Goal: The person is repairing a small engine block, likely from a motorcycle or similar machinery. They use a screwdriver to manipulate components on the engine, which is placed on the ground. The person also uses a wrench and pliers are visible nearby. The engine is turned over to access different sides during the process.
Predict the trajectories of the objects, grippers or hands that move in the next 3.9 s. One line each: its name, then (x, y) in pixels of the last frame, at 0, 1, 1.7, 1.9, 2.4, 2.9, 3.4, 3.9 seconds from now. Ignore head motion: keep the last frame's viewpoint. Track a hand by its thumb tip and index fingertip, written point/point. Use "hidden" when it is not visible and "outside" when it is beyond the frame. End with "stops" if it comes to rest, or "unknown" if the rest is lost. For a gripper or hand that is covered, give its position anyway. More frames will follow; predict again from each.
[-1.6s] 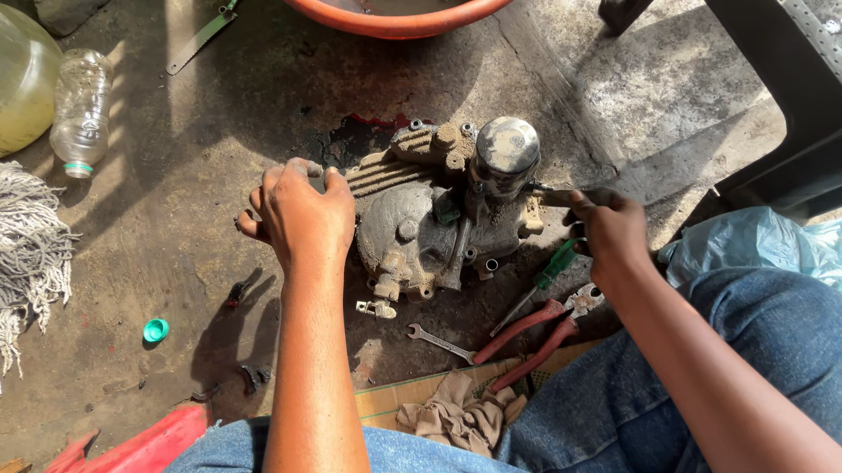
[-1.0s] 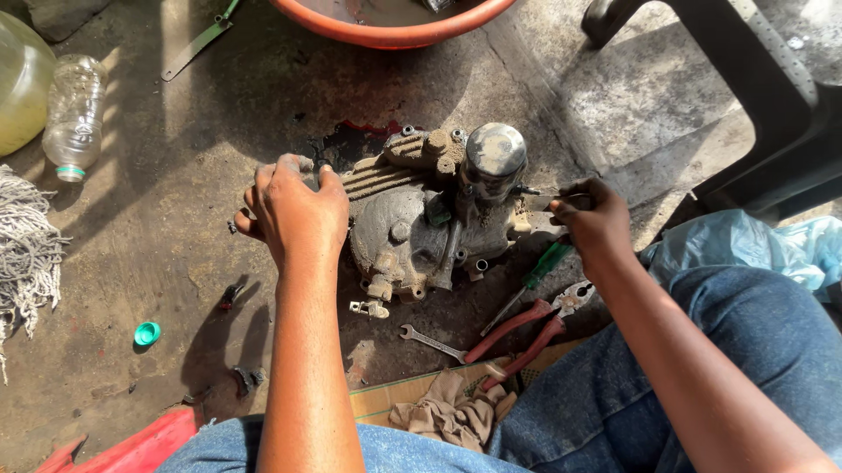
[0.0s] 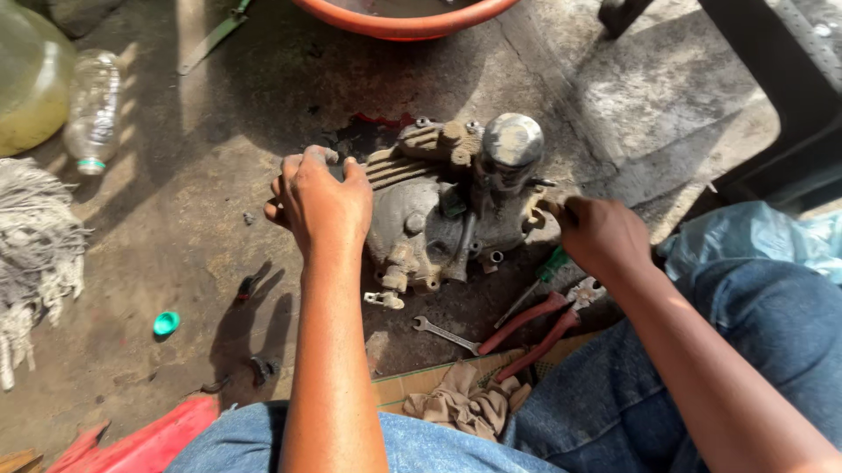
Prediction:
left hand: (350, 168)/(331, 163) (364, 166)/(348, 165) (356, 166)/(344, 166) (360, 163)/(350, 165) (357, 173)/(346, 163) (358, 172)/(342, 158) (356, 168)/(333, 155) (358, 169)/(334, 156)
right hand: (553, 208)/(570, 234) (563, 201)/(575, 227) (561, 196)/(579, 238) (565, 197)/(587, 239) (572, 186)/(582, 227) (572, 186)/(578, 220) (563, 198)/(581, 220) (562, 193)/(566, 200)

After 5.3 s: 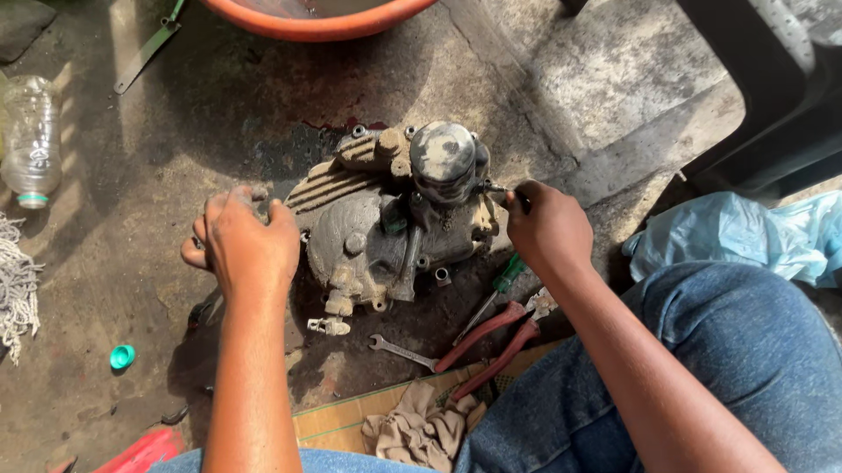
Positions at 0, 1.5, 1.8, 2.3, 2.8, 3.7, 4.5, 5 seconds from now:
small flat metal scraper blade: (499, 196) (498, 194) (507, 200) (498, 218) (456, 229) (434, 215) (434, 220) (441, 214)
left hand: (277, 207)/(249, 193) (268, 203)/(253, 193) (265, 205)/(243, 194) (263, 207)/(241, 198) (269, 209)/(246, 226) (277, 218)/(257, 216) (280, 213)/(263, 214) (284, 209)/(267, 207)
right hand: (509, 196)/(512, 198) (506, 194)/(513, 199) (510, 192)/(511, 198) (502, 213)/(511, 212) (470, 233)/(471, 230) (451, 230)/(430, 215) (452, 236)/(433, 221) (454, 231)/(438, 218)

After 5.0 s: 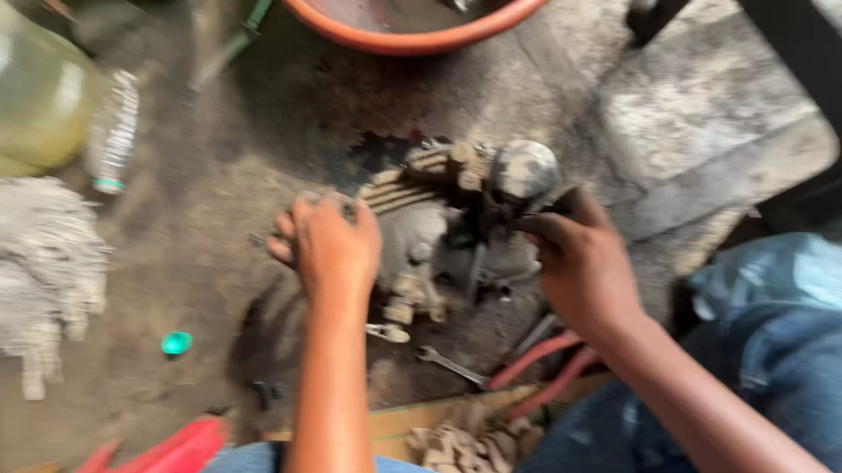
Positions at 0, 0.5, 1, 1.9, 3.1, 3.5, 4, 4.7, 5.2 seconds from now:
small flat metal scraper blade: (524, 218) (522, 220) (514, 224) (509, 235) (508, 231) (501, 233) (511, 231) stops
right hand: (536, 237)/(520, 222) (528, 231)/(513, 218) (517, 239)/(511, 227) (517, 239)/(527, 240) (519, 236)/(519, 231) (513, 232)/(512, 237) (516, 235)/(521, 234) (522, 228)/(520, 222) (520, 229)/(532, 239)

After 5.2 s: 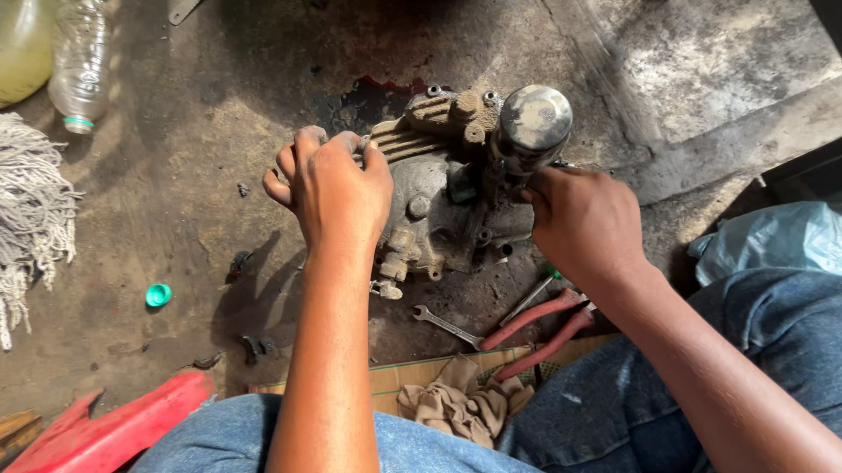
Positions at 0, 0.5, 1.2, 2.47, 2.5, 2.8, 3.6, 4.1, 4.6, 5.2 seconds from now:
small flat metal scraper blade: (521, 192) (517, 197) (517, 193) (504, 194) (504, 194) (512, 207) (519, 197) (508, 201) (519, 189) (516, 197)
right hand: (526, 190)/(537, 201) (529, 200)/(542, 208) (531, 200)/(538, 207) (519, 195)/(535, 208) (522, 196)/(536, 208) (516, 198)/(514, 209) (517, 190)/(515, 201) (520, 196)/(532, 202) (542, 203)/(542, 199) (514, 196)/(512, 209)

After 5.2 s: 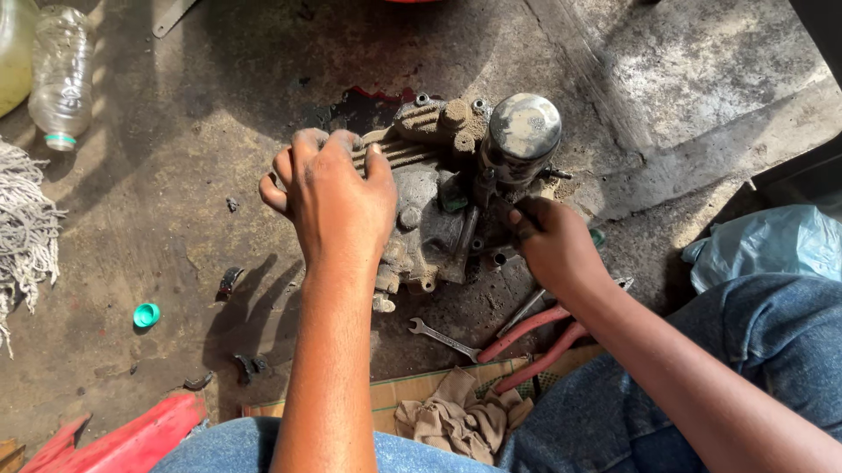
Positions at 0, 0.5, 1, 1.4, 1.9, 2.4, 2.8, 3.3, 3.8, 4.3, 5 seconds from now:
small flat metal scraper blade: (512, 210) (508, 196) (507, 204) (508, 213) (501, 204) (509, 205) (500, 198) (504, 204) (519, 210) (515, 204) (647, 237)
left hand: (374, 157)/(350, 147) (375, 158)/(352, 149) (374, 161)/(351, 149) (374, 161)/(352, 147) (377, 161)/(354, 149) (374, 159)/(350, 145) (376, 156)/(360, 154) (378, 153)/(360, 148) (381, 156)/(362, 148) (378, 156)/(358, 148) (338, 175)/(330, 219)
right hand: (510, 210)/(508, 222) (532, 227)/(526, 213) (511, 206)/(512, 208) (512, 217)/(525, 221) (518, 217)/(525, 224) (516, 211)/(527, 217) (528, 219)/(522, 218) (518, 211)/(514, 201) (521, 215)/(532, 218) (513, 206)/(516, 204) (588, 163)/(593, 166)

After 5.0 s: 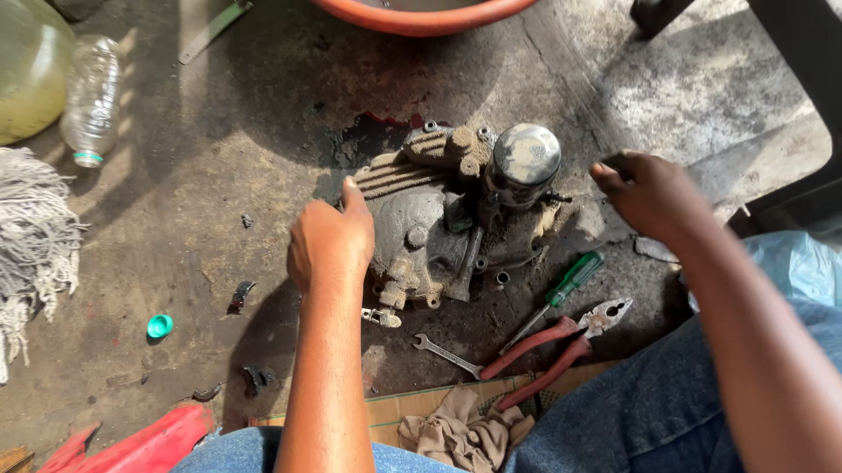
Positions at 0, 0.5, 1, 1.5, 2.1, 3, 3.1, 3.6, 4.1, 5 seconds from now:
grimy engine casing with oil filter: (451, 213) (452, 208) (456, 206) (462, 201) (475, 142) (465, 181) (463, 185) (469, 194) (470, 206) (462, 193)
left hand: (350, 187)/(341, 229) (373, 214)/(363, 267) (349, 236)/(364, 274) (347, 218)/(357, 248) (297, 174)/(297, 168) (293, 172)/(301, 163) (300, 171)/(310, 169) (332, 196)/(343, 215) (338, 208)/(329, 225) (333, 210)/(330, 221)
right hand: (594, 175)/(600, 177) (560, 144)/(549, 136) (563, 146)/(545, 146) (622, 124)/(587, 153) (635, 121)/(578, 126) (633, 137)/(592, 128) (618, 136)/(581, 133) (599, 133)/(587, 151) (574, 150)/(556, 173) (600, 116)/(556, 142)

